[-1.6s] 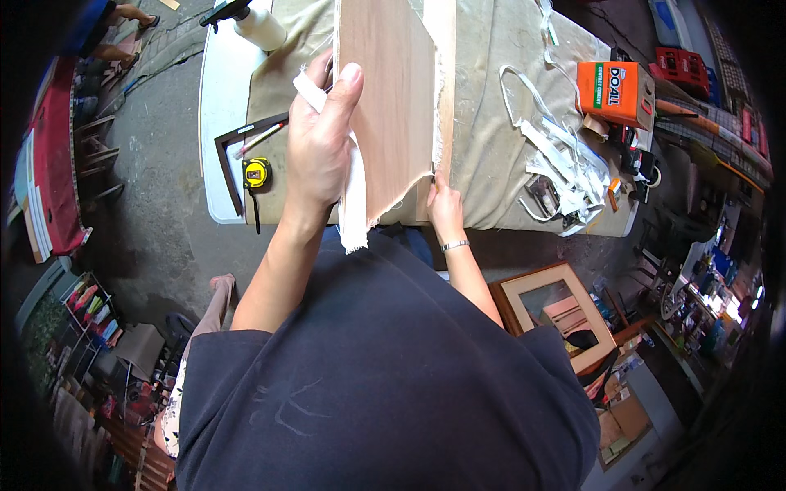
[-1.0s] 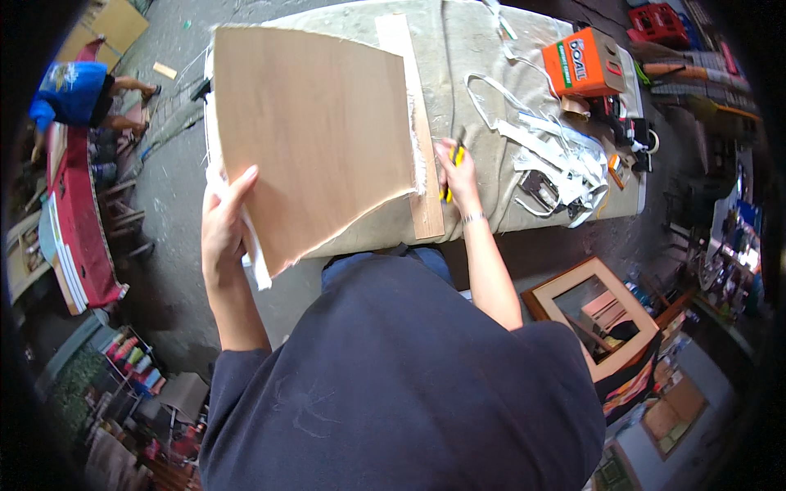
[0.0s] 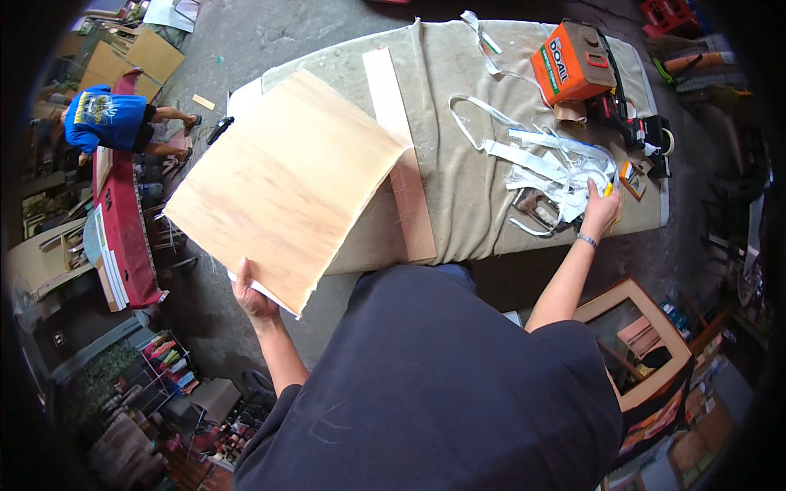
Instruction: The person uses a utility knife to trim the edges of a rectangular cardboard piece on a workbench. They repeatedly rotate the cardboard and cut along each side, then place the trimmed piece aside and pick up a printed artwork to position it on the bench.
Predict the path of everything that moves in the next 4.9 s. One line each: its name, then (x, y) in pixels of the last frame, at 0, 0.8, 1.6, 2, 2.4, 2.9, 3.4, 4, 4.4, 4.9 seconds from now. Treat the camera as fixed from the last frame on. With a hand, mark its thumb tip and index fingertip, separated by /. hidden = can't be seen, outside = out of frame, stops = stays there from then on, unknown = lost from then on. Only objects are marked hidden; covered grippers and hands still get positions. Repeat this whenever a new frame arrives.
plywood-backed buffalo painting: (287, 187) (416, 98) (294, 127) (353, 167) (341, 156) (332, 151) (333, 147) (336, 155) (339, 155) (342, 159)
yellow utility knife: (609, 188) (520, 121) (537, 191) (525, 183) (395, 109) (390, 97) (393, 103) (404, 159) (410, 190) (421, 235)
long white canvas strip: (268, 295) (508, 175) (453, 177) (455, 215) (364, 197) stops
left hand: (242, 262)/(246, 243) (291, 247)/(302, 233) (239, 151)/(243, 140) (317, 183)/(321, 172) (325, 174)/(325, 155) (324, 175)/(323, 152) (326, 174)/(327, 153) stops
right hand: (590, 175)/(598, 182) (505, 106)/(497, 97) (518, 197)/(523, 196) (512, 176)/(524, 171) (393, 114)/(400, 113) (388, 100)/(393, 97) (391, 109)/(396, 104) (404, 163)/(408, 160) (411, 197)/(414, 191) (422, 244)/(425, 233)

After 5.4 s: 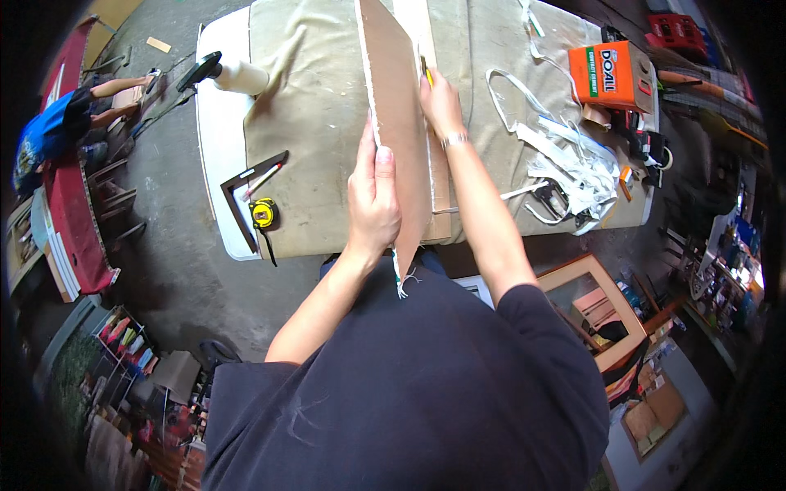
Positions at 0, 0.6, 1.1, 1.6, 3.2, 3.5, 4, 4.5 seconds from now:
plywood-backed buffalo painting: (398, 123) (387, 121) (390, 119) (398, 126) (304, 130) (304, 141) (299, 153) (317, 139)
yellow utility knife: (427, 75) (416, 48) (422, 84) (430, 161) (574, 205) (534, 207) (545, 182) (523, 155)
left hand: (384, 148)/(376, 115) (378, 153)/(370, 119) (379, 151)/(369, 115) (388, 147)/(380, 113) (231, 189)/(238, 169) (216, 226)/(220, 203) (214, 244)/(216, 226) (222, 259)/(220, 240)
right hand: (426, 81)/(430, 75) (415, 52)/(419, 49) (422, 91)/(424, 89) (431, 169)/(433, 161) (573, 199)/(576, 197) (533, 175)/(520, 174) (537, 171)/(535, 174) (515, 134)/(498, 119)

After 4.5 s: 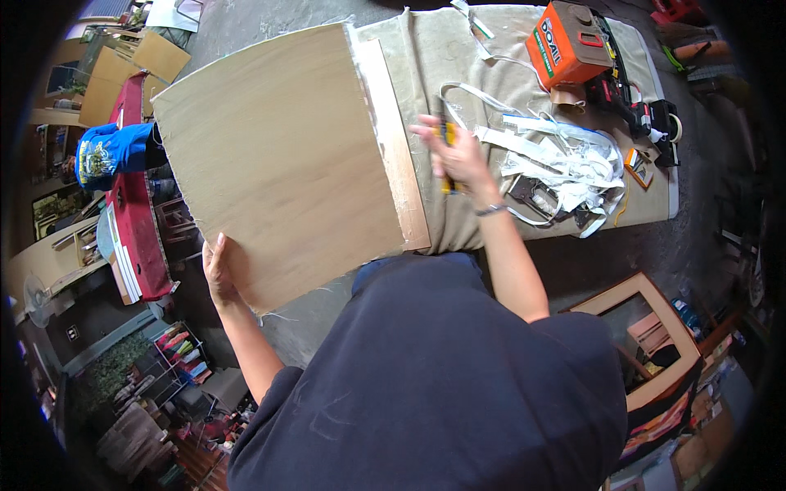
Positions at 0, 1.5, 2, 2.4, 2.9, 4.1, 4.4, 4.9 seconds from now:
plywood-backed buffalo painting: (282, 166) (322, 184) (334, 170) (350, 181) (398, 181) (408, 197) stops
yellow utility knife: (448, 150) (456, 139) (518, 209) (517, 242) (499, 252) (475, 303) (470, 267) (462, 287)
left hand: (218, 241)/(220, 230) (247, 224)/(240, 207) (249, 176)/(255, 167) (273, 164)/(281, 160) (364, 127)/(360, 112) (491, 253)/(492, 250) (491, 260)/(492, 255) (500, 251)/(499, 246)
right hand: (423, 131)/(421, 124) (441, 139)/(444, 141) (510, 193)/(504, 199) (511, 229)/(507, 230) (495, 243)/(494, 249) (471, 300)/(484, 299) (465, 274)/(476, 268) (463, 295)/(464, 295)

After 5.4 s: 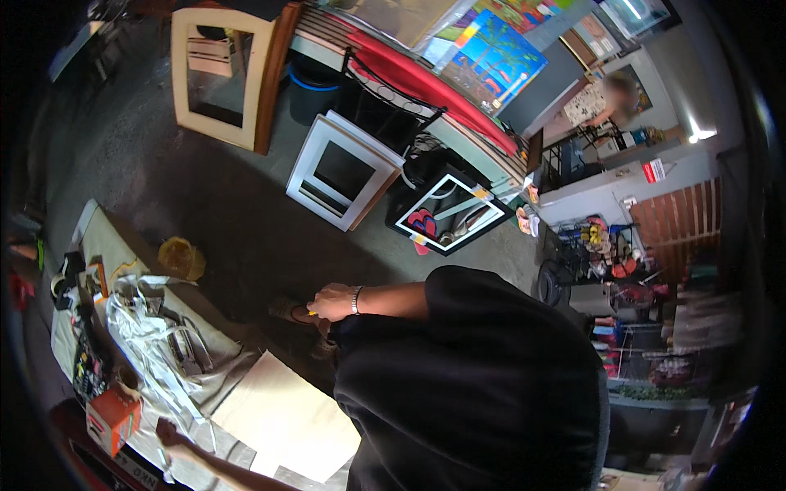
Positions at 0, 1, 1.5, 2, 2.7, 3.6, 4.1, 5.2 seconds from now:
plywood-backed buffalo painting: (286, 417) (293, 415) (299, 421) outside outside outside stops
yellow utility knife: (312, 312) (266, 340) (271, 346) (255, 372) outside outside stops
left hand: (167, 425)/(161, 417) (341, 462)/(347, 469) (347, 467)/(348, 467) outside outside outside outside outside
right hand: (323, 316)/(319, 309) (267, 348)/(259, 340) (278, 357)/(270, 343) (255, 388)/(260, 383) outside outside outside outside

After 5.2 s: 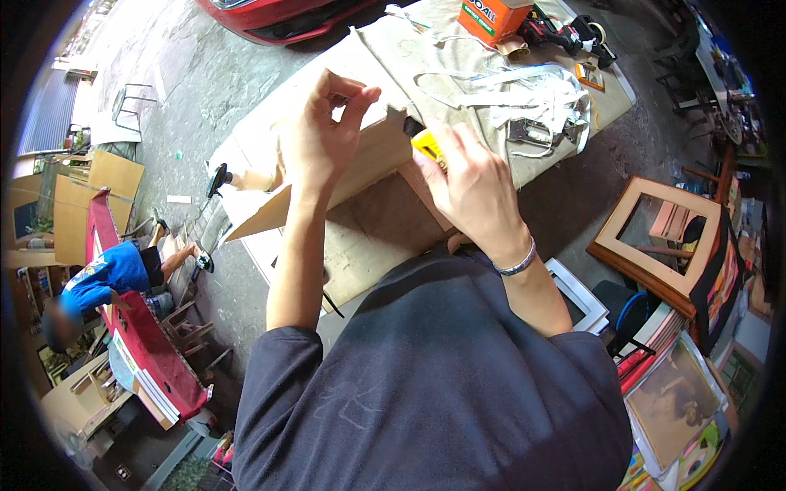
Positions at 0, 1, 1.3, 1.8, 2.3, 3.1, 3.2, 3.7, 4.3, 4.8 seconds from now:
plywood-backed buffalo painting: (344, 174) (321, 167) (320, 172) (329, 170) (333, 169) (328, 172) (332, 169) (340, 166) (332, 172) (328, 179)
yellow utility knife: (426, 145) (417, 82) (420, 83) (418, 84) (421, 90) (421, 96) (423, 95) (422, 96) (372, 95) (383, 101)
left hand: (372, 92)/(356, 96) (499, 147)/(500, 144) (419, 180)/(412, 181) (286, 164)/(280, 165) (305, 118)/(299, 109) (242, 7)/outside (273, 46)/(276, 32) (350, 131)/(354, 122) (470, 177)/(462, 170) (471, 156)/(472, 144)
right hand: (426, 155)/(436, 123) (393, 91)/(397, 93) (390, 91)/(402, 99) (389, 92)/(401, 99) (392, 97)/(402, 104) (391, 99)/(398, 109) (392, 100)/(399, 108) (393, 101)/(400, 109) (374, 112)/(379, 107) (376, 117)/(392, 106)

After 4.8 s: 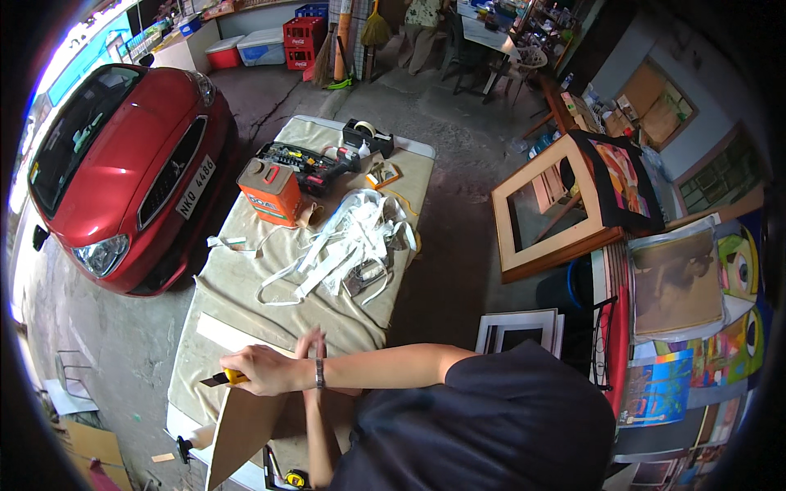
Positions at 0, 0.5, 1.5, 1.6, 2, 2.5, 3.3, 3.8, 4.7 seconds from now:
plywood-backed buffalo painting: (246, 427) (259, 439) (255, 390) (262, 390) (289, 389) (300, 384) (302, 390) stops
yellow utility knife: (230, 377) (272, 383) (328, 304) (330, 311) (336, 319) (336, 319) (336, 319) (336, 319) hidden
left hand: (325, 344)/(321, 334) (245, 461)/(267, 440) (302, 429)/(295, 423) (311, 422)/(307, 418) (335, 403)/(333, 400) (344, 458)/(343, 455) (353, 476)/(354, 475) (339, 472)/(343, 473) (344, 424)/(318, 415)
right hand: (235, 386)/(238, 373) (260, 397)/(278, 386) (321, 313)/(327, 299) (328, 319)/(329, 302) (323, 354)/(324, 355) (346, 359)/(346, 361) (348, 364)/(350, 358) (269, 335)/(272, 333) (274, 314)/(274, 313)

